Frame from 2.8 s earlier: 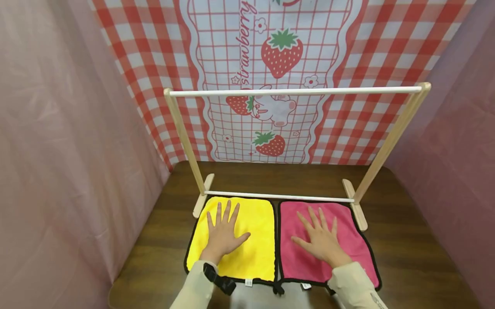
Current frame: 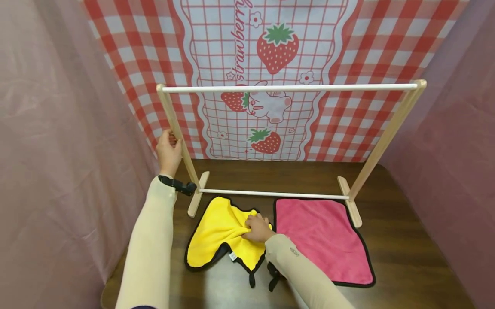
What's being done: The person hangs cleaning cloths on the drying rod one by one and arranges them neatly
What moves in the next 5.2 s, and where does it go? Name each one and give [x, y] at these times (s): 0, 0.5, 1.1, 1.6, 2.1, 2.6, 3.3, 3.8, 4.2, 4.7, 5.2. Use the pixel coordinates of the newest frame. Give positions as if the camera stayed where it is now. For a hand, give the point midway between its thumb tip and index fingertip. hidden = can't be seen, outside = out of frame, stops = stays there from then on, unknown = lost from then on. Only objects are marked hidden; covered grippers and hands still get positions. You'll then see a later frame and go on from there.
yellow cloth with black trim: [230, 232] [230, 231] [234, 224] [245, 206] [246, 177] [244, 152] [240, 99] [240, 72] [244, 83] [244, 94] [245, 97]
right hand: [251, 234] [254, 231] [258, 219] [265, 198] [271, 172] [271, 147] [270, 93] [266, 62] [265, 65] [271, 82] [271, 92]

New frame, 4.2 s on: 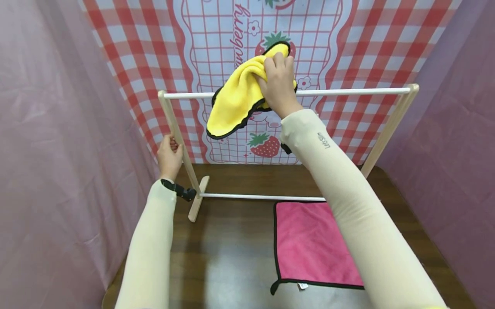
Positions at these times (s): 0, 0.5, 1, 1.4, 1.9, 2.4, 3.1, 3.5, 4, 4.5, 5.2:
yellow cloth with black trim: [243, 88] [242, 99] [243, 102] [243, 101] [243, 101] [245, 100] [249, 101] [249, 101] [250, 100] [249, 89] [242, 61]
left hand: [184, 140] [184, 141] [181, 139] [195, 126] [207, 118] [205, 114] [203, 113] [203, 113] [204, 107] [200, 81] [187, 43]
right hand: [263, 71] [269, 88] [269, 97] [270, 98] [267, 94] [271, 83] [311, 92] [293, 111] [296, 103] [310, 74] [311, 44]

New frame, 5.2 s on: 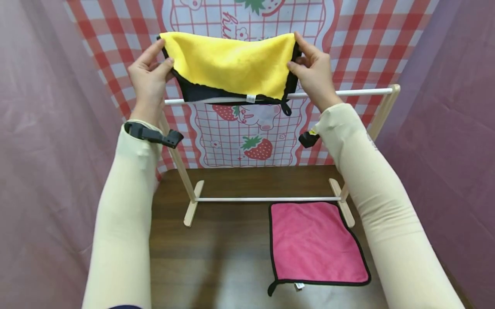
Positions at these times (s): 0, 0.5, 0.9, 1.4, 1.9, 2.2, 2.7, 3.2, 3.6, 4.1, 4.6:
yellow cloth with black trim: [230, 66] [227, 80] [226, 88] [227, 91] [227, 91] [226, 101] [228, 84] [229, 100] [224, 116] [223, 122] [223, 121]
left hand: [175, 50] [175, 64] [175, 72] [174, 73] [175, 71] [174, 82] [175, 66] [176, 78] [170, 107] [171, 122] [175, 122]
right hand: [296, 49] [290, 64] [286, 75] [285, 77] [285, 79] [283, 88] [287, 70] [285, 80] [281, 100] [280, 113] [279, 115]

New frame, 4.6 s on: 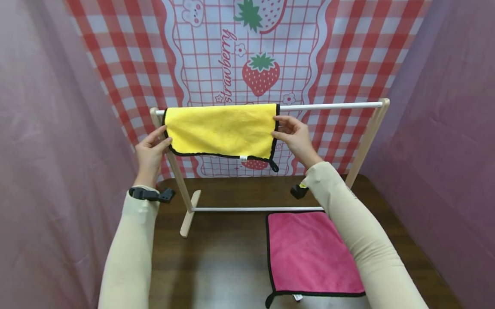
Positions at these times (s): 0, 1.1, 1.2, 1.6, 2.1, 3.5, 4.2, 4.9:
left hand: [176, 131] [176, 139] [175, 141] [171, 144] [173, 149] [176, 154] stops
right hand: [277, 125] [277, 128] [277, 130] [281, 138] [291, 163] [311, 226] [307, 240] [312, 239]

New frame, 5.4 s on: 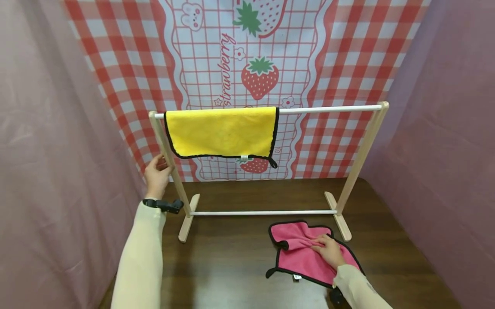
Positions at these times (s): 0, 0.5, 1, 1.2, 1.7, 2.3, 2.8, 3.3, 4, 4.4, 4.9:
pink cloth with black trim: [312, 252] [313, 253] [313, 250] [315, 246] [321, 223] [330, 187] [335, 152] [336, 118] [329, 105] [326, 115] [329, 120]
right hand: [314, 243] [314, 244] [319, 237] [322, 231] [330, 210] [340, 174] [350, 137] [350, 99] [335, 85] [331, 103] [332, 104]

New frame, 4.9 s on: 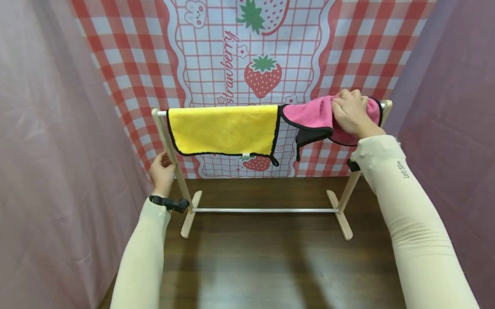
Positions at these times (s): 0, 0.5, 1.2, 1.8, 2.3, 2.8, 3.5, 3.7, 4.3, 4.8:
left hand: [177, 157] [186, 165] [275, 163] [323, 145] [324, 132] [309, 125] [305, 125] stops
right hand: [336, 103] [335, 103] [335, 103] [335, 102] [336, 102] [331, 102] [383, 90] [387, 99] [384, 121] [380, 122]

